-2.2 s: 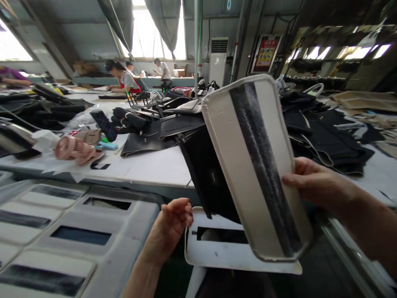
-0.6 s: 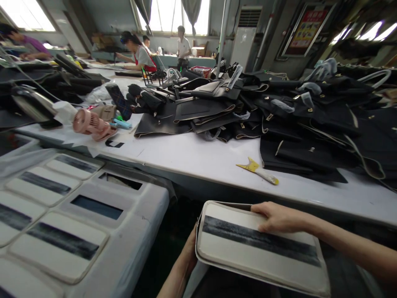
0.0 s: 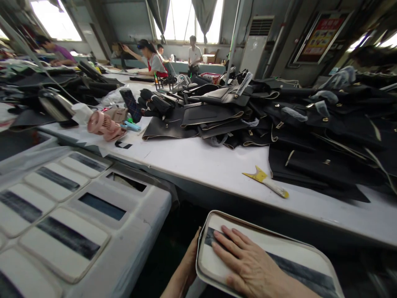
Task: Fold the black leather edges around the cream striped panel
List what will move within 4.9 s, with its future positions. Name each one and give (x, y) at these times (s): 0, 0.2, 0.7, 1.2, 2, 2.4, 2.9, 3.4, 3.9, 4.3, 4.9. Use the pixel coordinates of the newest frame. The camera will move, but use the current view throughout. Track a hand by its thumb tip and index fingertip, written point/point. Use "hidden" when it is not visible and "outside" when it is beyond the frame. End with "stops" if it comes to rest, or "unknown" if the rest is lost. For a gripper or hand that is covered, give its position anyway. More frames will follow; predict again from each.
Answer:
cream panel with dark stripe: (268, 262) (266, 259) (272, 261) (273, 263) (271, 265) (273, 267) stops
black leather bag shell: (263, 246) (264, 229) (268, 231) (268, 232) (266, 231) (267, 231) (269, 231) stops
right hand: (227, 281)/(212, 246) (224, 269)/(209, 243) (230, 273)/(214, 237) (210, 255)/(211, 235) (207, 256)/(211, 239) (207, 256)/(213, 241) (210, 253)/(214, 238) (209, 256)/(216, 240) (210, 255)/(216, 240) (211, 254)/(216, 240) (208, 257)/(214, 233)

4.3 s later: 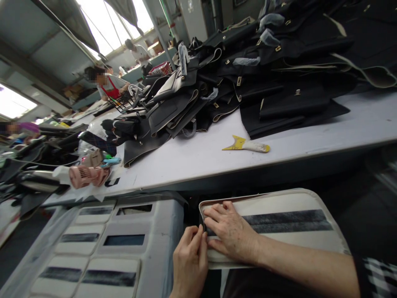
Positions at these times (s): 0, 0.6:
left hand: (204, 236)/(208, 231) (207, 224)/(200, 228)

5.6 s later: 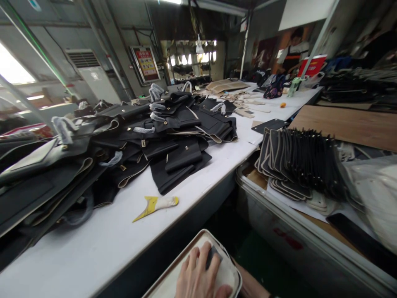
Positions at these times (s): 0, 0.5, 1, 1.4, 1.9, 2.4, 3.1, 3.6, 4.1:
cream panel with dark stripe: (183, 280) (174, 296) outside outside outside outside outside outside outside
black leather bag shell: (174, 264) (163, 275) (151, 287) outside (145, 293) (151, 288) (152, 285) (156, 282) outside

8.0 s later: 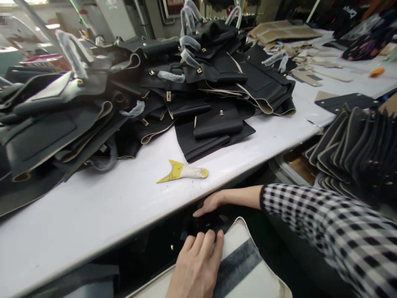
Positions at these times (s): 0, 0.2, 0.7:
cream panel with dark stripe: (217, 280) (205, 287) outside
black leather bag shell: (186, 233) (175, 258) (187, 256)
left hand: (208, 253)/(222, 233) (211, 256)/(223, 236) (165, 284)/(178, 260)
right hand: (193, 211)/(199, 213) (220, 231)/(220, 230) unknown

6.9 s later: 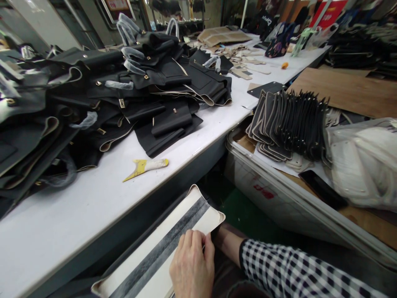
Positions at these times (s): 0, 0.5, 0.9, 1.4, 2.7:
left hand: (204, 236)/(204, 247) (202, 236)/(205, 245) (202, 237)/(204, 244) (192, 268)/(195, 266) outside

